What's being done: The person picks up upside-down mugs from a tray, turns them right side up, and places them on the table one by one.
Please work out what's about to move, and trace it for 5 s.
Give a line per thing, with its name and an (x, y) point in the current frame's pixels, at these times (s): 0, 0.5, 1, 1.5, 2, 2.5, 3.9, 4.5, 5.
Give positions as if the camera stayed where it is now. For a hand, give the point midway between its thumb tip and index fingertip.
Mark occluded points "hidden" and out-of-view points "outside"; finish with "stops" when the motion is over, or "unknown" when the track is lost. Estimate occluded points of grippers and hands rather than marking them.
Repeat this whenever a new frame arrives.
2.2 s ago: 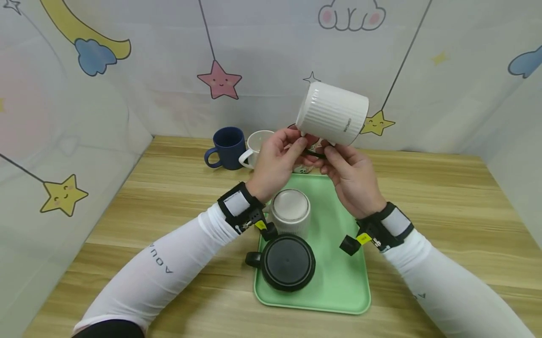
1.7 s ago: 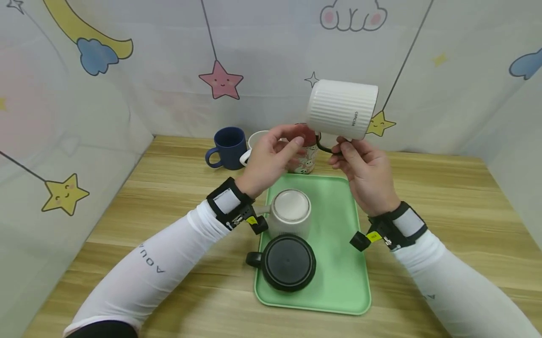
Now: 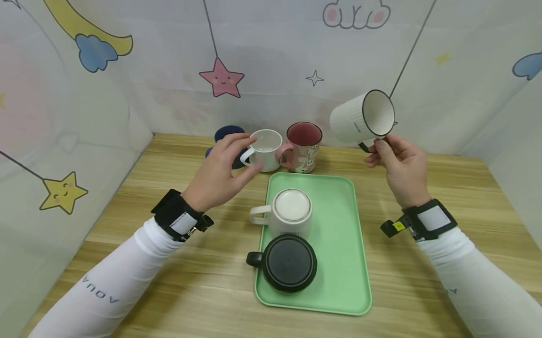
white ribbed mug with black rim and handle: (362, 118) (353, 127) (343, 138) (335, 143) (335, 148) (337, 150) (355, 150) stops
left hand: (254, 154) (245, 168) (240, 176) (237, 181) (237, 183) (237, 183) (237, 183) (254, 188) (266, 201)
right hand: (367, 141) (365, 147) (359, 152) (353, 156) (351, 157) (350, 158) (362, 155) (377, 156) (372, 175)

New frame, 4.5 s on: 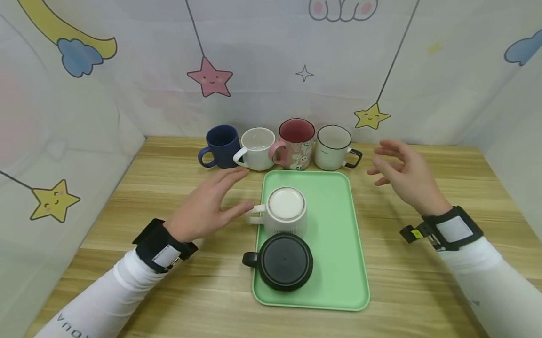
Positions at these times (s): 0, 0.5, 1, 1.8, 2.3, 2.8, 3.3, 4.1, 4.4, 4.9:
large cream ribbed mug: (285, 210) (285, 210) (285, 210) (286, 210) (290, 200) (304, 165) (311, 141) (310, 134) stops
left hand: (247, 188) (260, 201) (263, 209) (262, 211) (263, 198) (267, 172) (276, 157) (284, 157) (285, 158) (281, 161)
right hand: (370, 150) (366, 170) (361, 193) (357, 202) (357, 201) (351, 193) (327, 178) (305, 168) (307, 170) (318, 169)

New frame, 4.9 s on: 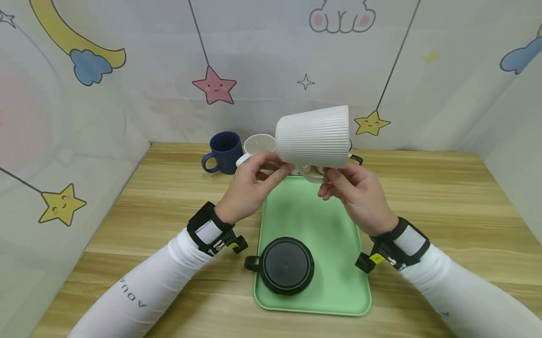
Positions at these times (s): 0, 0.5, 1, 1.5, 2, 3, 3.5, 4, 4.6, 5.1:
large cream ribbed mug: (313, 137) (334, 130) (361, 124) (384, 118) (393, 118) (391, 130) (382, 139) (379, 145) (376, 150) (374, 152)
left hand: (283, 165) (266, 166) (249, 169) (236, 171) (232, 178) (227, 185) (225, 187) (226, 189) stops
right hand: (319, 174) (339, 169) (365, 160) (387, 154) (399, 147) (400, 152) (393, 156) (391, 159) (389, 162) (386, 163)

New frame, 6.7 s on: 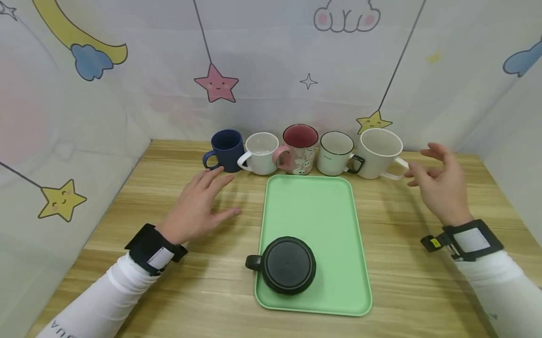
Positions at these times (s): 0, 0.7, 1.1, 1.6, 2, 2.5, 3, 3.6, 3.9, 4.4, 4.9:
black mug: (288, 266) (288, 266) (288, 266) (288, 266) (288, 266) (288, 264) (291, 257) (294, 206) (299, 186) (315, 169) (319, 167)
left hand: (233, 193) (248, 212) (255, 230) (259, 245) (260, 258) (259, 264) (259, 254) (260, 217) (265, 202) (285, 192) (294, 192)
right hand: (411, 153) (393, 165) (375, 184) (361, 204) (352, 218) (347, 229) (346, 231) (339, 222) (327, 212) (305, 203) (306, 196)

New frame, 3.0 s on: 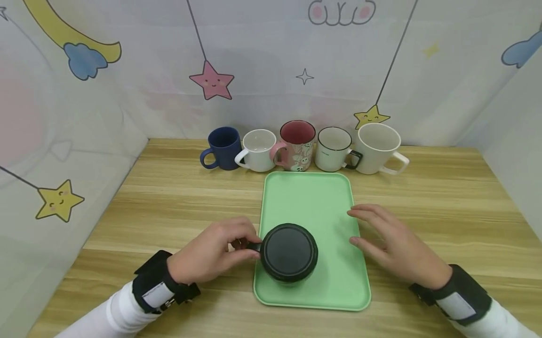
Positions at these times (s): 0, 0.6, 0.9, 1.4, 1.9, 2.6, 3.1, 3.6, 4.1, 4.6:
black mug: (289, 253) (291, 203) (296, 183) (312, 166) (315, 164) (327, 161) (355, 151) (400, 129) (432, 112) (434, 116)
left hand: (257, 251) (257, 214) (262, 199) (281, 189) (290, 189) (281, 185) (263, 181) (244, 176) (234, 173) (225, 175)
right hand: (344, 227) (336, 218) (324, 209) (302, 200) (303, 193) (316, 189) (343, 179) (383, 159) (419, 142) (440, 135)

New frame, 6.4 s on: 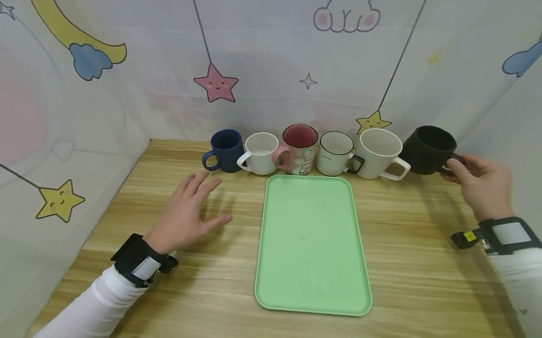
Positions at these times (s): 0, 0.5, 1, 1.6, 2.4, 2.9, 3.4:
black mug: (429, 150) (422, 155) (419, 157) (418, 161) (419, 164) stops
right hand: (440, 157) (432, 164) (430, 164) (430, 166) stops

